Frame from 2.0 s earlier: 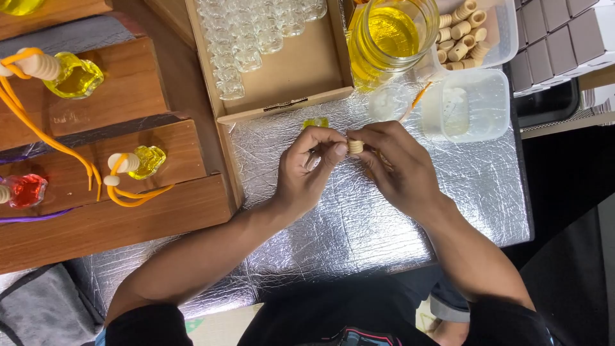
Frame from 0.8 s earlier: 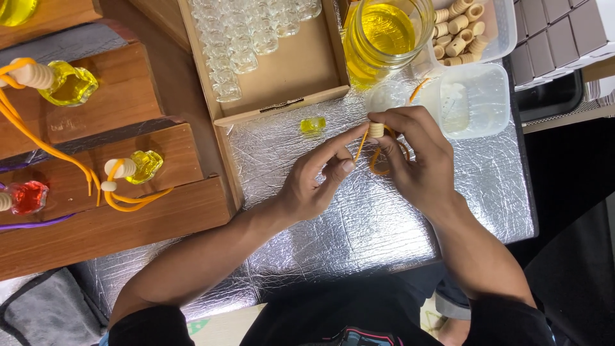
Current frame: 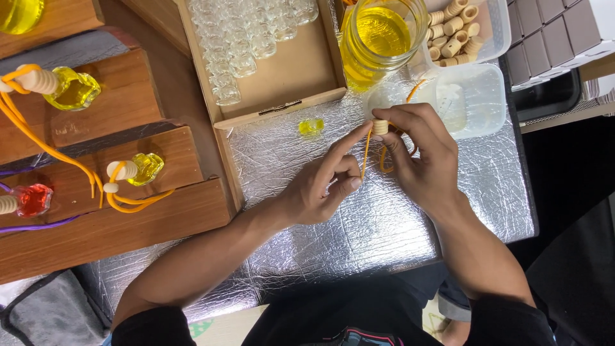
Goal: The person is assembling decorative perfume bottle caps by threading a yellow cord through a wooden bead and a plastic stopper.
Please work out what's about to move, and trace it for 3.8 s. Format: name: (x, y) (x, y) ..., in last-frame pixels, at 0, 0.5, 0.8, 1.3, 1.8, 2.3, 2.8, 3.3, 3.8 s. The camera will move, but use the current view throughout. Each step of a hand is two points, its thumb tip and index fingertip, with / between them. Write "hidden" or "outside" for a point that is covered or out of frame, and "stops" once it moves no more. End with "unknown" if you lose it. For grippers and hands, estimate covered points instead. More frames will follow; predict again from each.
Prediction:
ribbed wooden cap: (381, 127) (382, 126) (385, 123) (373, 139) (377, 135) (374, 128) (371, 132) (356, 144) (355, 146)
yellow-orange cord: (382, 159) (381, 155) (383, 150) (386, 138) (378, 173) (367, 169) (366, 169) (359, 175) (355, 173)
left hand: (357, 179)/(367, 126) (363, 191)/(369, 128) (361, 198)/(373, 134) (353, 181)/(345, 128) (368, 199)/(374, 207) (315, 162)/(334, 186) (343, 169)/(353, 171) (322, 146)/(327, 141) (341, 153)/(348, 142)
right hand: (380, 127)/(377, 107) (382, 127)/(378, 107) (385, 123)/(381, 105) (368, 143)/(369, 121) (370, 143)/(374, 121) (367, 135)/(371, 110) (367, 139)/(368, 115) (356, 149)/(350, 130) (353, 152)/(348, 134)

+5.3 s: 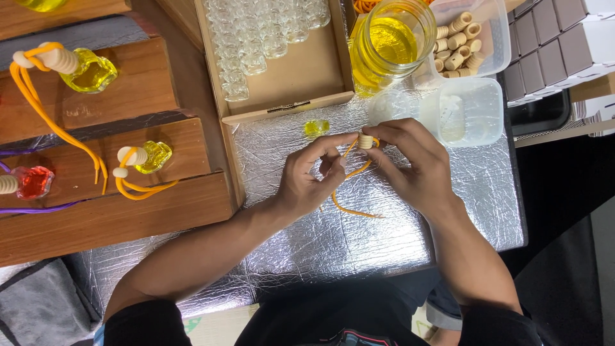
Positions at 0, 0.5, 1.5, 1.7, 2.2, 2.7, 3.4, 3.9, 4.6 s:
ribbed wooden cap: (365, 141) (367, 140) (363, 144) (363, 144) (365, 142) (367, 147) (352, 165) (350, 160) (376, 145)
yellow-orange cord: (363, 168) (363, 166) (358, 171) (359, 171) (364, 171) (365, 174) (358, 184) (350, 185) (363, 162)
left hand: (343, 162)/(356, 138) (341, 166)/(356, 137) (343, 158)/(355, 142) (342, 158)/(354, 142) (340, 159)/(354, 141) (340, 158)/(358, 144) (349, 159)/(356, 136) (345, 155)/(348, 135) (359, 168)/(351, 161)
right hand: (365, 144)/(365, 128) (367, 144)/(367, 127) (362, 148)/(362, 131) (363, 147)/(363, 131) (365, 146)/(367, 129) (366, 149)/(365, 133) (351, 167)/(349, 152) (350, 171)/(347, 148) (378, 150)/(372, 135)

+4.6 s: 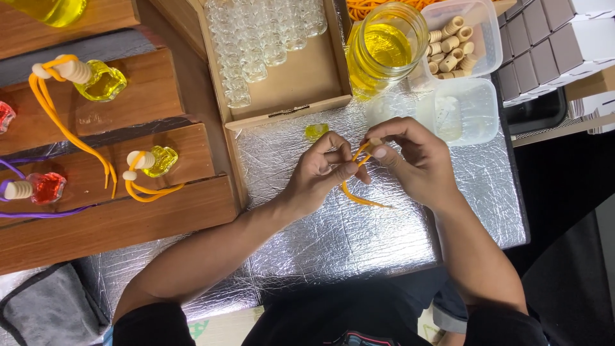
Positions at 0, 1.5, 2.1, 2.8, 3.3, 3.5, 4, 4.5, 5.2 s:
ribbed wooden cap: (374, 145) (383, 130) (365, 142) (359, 144) (359, 145) (360, 145) (365, 155) (357, 161) (380, 133)
yellow-orange cord: (361, 161) (383, 172) (382, 176) (382, 176) (382, 177) (384, 177) (378, 177) (350, 180) (372, 167)
left hand: (358, 168)/(350, 161) (368, 244)/(352, 245) (337, 152)/(344, 137) (346, 157)/(354, 141) (344, 160)/(351, 143) (344, 159)/(353, 140) (338, 155)/(358, 127) (352, 171)/(360, 162) (363, 175)/(371, 193)
right hand: (376, 150)/(370, 135) (387, 126)/(392, 118) (365, 140)/(367, 130) (359, 144)/(361, 134) (362, 145)/(363, 135) (362, 142)/(363, 134) (360, 155)/(364, 147) (358, 162)/(360, 151) (382, 129)/(385, 123)

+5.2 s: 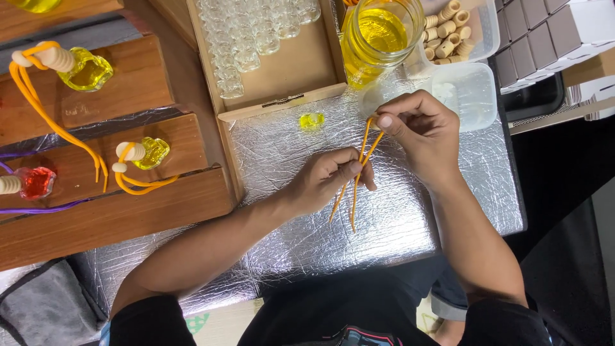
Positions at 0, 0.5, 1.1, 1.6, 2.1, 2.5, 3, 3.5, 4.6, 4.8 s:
ribbed wooden cap: (376, 121) (373, 121) (372, 118) (370, 122) (371, 123) (371, 124) (373, 116) (369, 119) (354, 138) (354, 138)
yellow-orange cord: (369, 156) (375, 166) (375, 167) (373, 167) (373, 167) (374, 167) (373, 167) (372, 168) (369, 173) (369, 173)
left hand: (359, 163)/(368, 182) (372, 207)/(367, 221) (369, 242)/(367, 243) (368, 248)/(348, 247) (367, 251)/(325, 241) (366, 252)/(323, 239) (368, 257)/(323, 238) (371, 256)/(325, 237) (342, 143)/(345, 135) (342, 143)/(346, 133)
right hand: (378, 117)/(382, 111) (375, 115)/(378, 109) (375, 111)/(379, 104) (372, 114)/(375, 110) (373, 114)/(376, 112) (372, 113)/(373, 110) (376, 108)/(380, 104) (370, 111)/(375, 107) (354, 135)/(356, 126) (354, 134)/(357, 125)

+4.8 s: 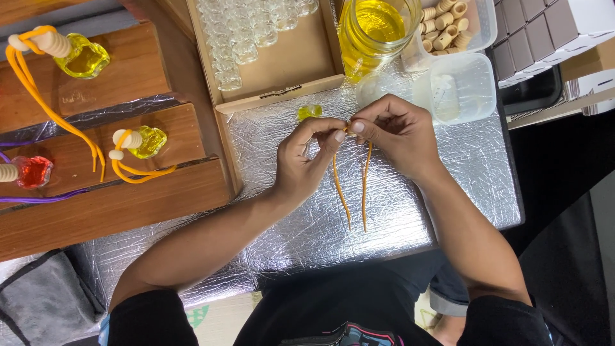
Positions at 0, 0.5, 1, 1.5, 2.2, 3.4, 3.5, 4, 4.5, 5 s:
yellow-orange cord: (367, 163) (368, 162) (369, 158) (369, 156) (366, 176) (374, 155) (374, 154) (374, 158) (373, 161) (372, 163)
small yellow perfume bottle: (309, 112) (309, 112) (309, 112) (313, 113) (357, 158) (344, 130) (345, 131) (346, 135) (341, 134) (348, 134)
left hand: (340, 133)/(344, 123) (340, 136)/(347, 122) (304, 128)/(301, 101) (318, 127)/(322, 92) (365, 169)/(361, 142) (344, 138)/(344, 122) (343, 135)/(345, 120) (333, 130)/(347, 123) (355, 145)/(349, 125) (338, 130)/(359, 126)

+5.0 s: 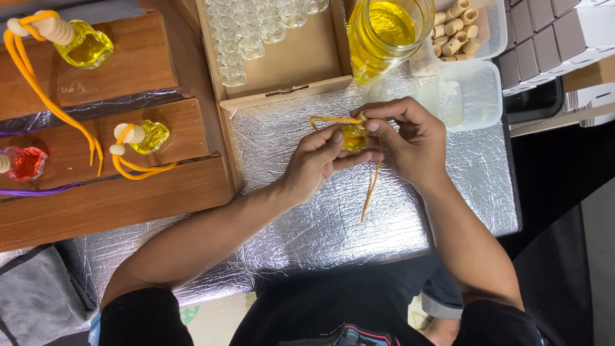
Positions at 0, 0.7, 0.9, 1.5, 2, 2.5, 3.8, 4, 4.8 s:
ribbed wooden cap: (364, 122) (362, 126) (360, 126) (358, 126) (361, 119) (361, 124) (366, 132) (362, 132) (365, 137)
left hand: (344, 134)/(365, 130) (364, 158)/(358, 130) (338, 126)/(344, 123) (347, 135)/(352, 129) (347, 139)/(354, 120) (340, 130)/(347, 117) (350, 144)/(362, 126) (349, 144)/(361, 128) (350, 149)/(365, 134)
right hand: (363, 122)/(365, 111) (360, 127)/(367, 117) (360, 125)/(369, 113) (354, 127)/(362, 116) (353, 131)/(356, 110) (354, 132)/(359, 115) (359, 139)/(361, 121) (356, 141)/(360, 123) (354, 145)/(357, 127)

